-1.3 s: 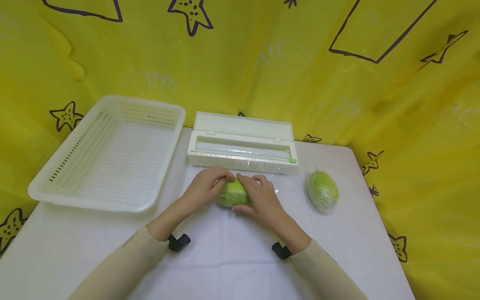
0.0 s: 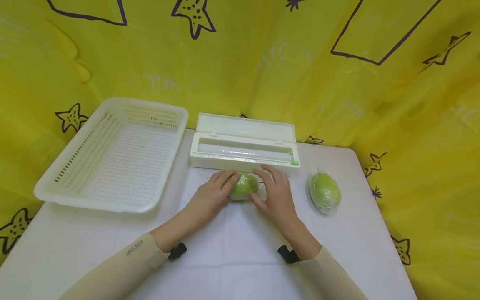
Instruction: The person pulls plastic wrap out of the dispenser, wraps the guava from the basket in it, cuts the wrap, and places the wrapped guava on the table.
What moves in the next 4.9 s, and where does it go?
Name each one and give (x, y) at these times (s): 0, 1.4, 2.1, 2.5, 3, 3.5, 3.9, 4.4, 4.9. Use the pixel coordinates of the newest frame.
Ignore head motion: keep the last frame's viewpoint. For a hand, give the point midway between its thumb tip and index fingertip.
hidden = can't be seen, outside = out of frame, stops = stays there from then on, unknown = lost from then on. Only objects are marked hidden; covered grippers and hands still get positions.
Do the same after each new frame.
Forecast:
green guava: (243, 186) (238, 183) (235, 181) (236, 180) (239, 176) stops
clear plastic wrap sheet: (243, 183) (238, 180) (235, 178) (236, 177) (239, 175) stops
left hand: (237, 188) (234, 181) (229, 187) (235, 182) (236, 178) stops
right hand: (252, 185) (244, 184) (244, 181) (244, 179) (245, 175) (245, 180) (245, 177) stops

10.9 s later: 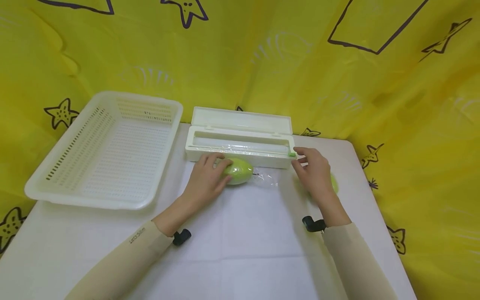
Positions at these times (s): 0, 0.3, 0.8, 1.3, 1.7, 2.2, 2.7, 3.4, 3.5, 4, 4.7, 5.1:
green guava: (236, 171) (237, 172) (236, 172) (232, 169) (234, 173) (234, 179) (222, 173) stops
small green sliding cutter: (292, 154) (292, 154) (292, 154) (292, 154) (292, 154) (291, 154) (291, 154) (279, 154) (273, 153) (266, 152) (253, 151) (256, 151)
left hand: (235, 170) (234, 171) (236, 172) (234, 172) (234, 174) (229, 171) (191, 152) (196, 150) stops
right hand: (298, 155) (299, 156) (252, 174) (243, 174) (244, 175) (273, 161) (298, 154) (283, 155) (280, 154) (269, 153) (256, 152) (260, 152)

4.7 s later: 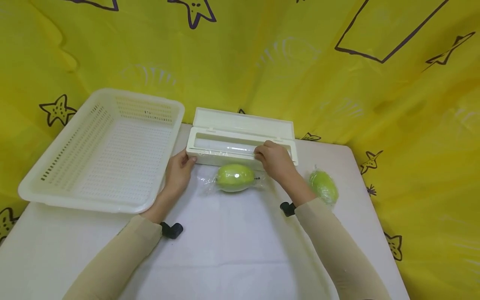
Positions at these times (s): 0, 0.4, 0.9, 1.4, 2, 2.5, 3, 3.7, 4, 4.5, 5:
green guava: (235, 177) (235, 177) (235, 177) (235, 177) (235, 177) (222, 180) (224, 183) (220, 183) (220, 183) (220, 183) (247, 195)
clear plastic wrap sheet: (236, 176) (236, 176) (236, 176) (236, 176) (236, 176) (218, 177) (218, 179) (214, 181) (216, 184) (234, 191) (246, 194)
small green sliding cutter: (256, 154) (259, 155) (228, 151) (195, 147) (195, 145) (196, 149) (196, 149) (195, 149) stops
left hand: (196, 152) (197, 152) (197, 152) (197, 152) (191, 151) (201, 167) (203, 172) (207, 167) (215, 177) (220, 176) (233, 187)

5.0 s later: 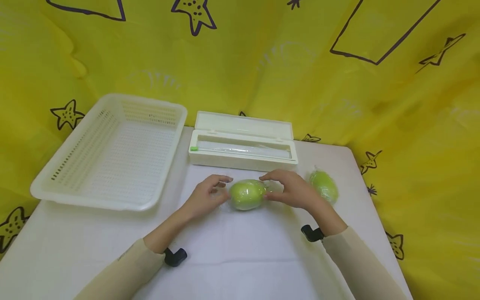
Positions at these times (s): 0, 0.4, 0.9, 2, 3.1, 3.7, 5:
left hand: (234, 186) (259, 187) (258, 190) (235, 186) (230, 190) (244, 186) (248, 171)
right hand: (265, 187) (269, 188) (265, 200) (251, 190) (252, 198) (257, 194) (261, 191)

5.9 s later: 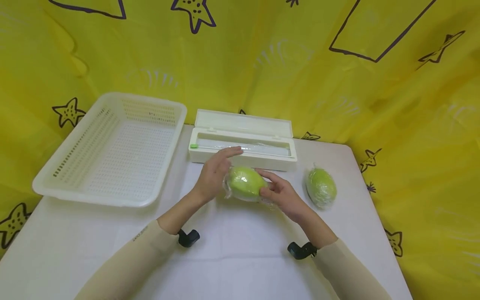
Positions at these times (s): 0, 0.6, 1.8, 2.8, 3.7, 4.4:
green guava: (246, 183) (250, 177) (246, 182) (236, 194) (234, 201) (230, 201)
clear plastic wrap sheet: (246, 183) (250, 177) (246, 182) (238, 191) (236, 197) (231, 199)
left hand: (242, 156) (241, 178) (239, 185) (242, 175) (248, 187) (239, 181)
right hand: (259, 180) (264, 177) (259, 181) (251, 176) (248, 185) (240, 184)

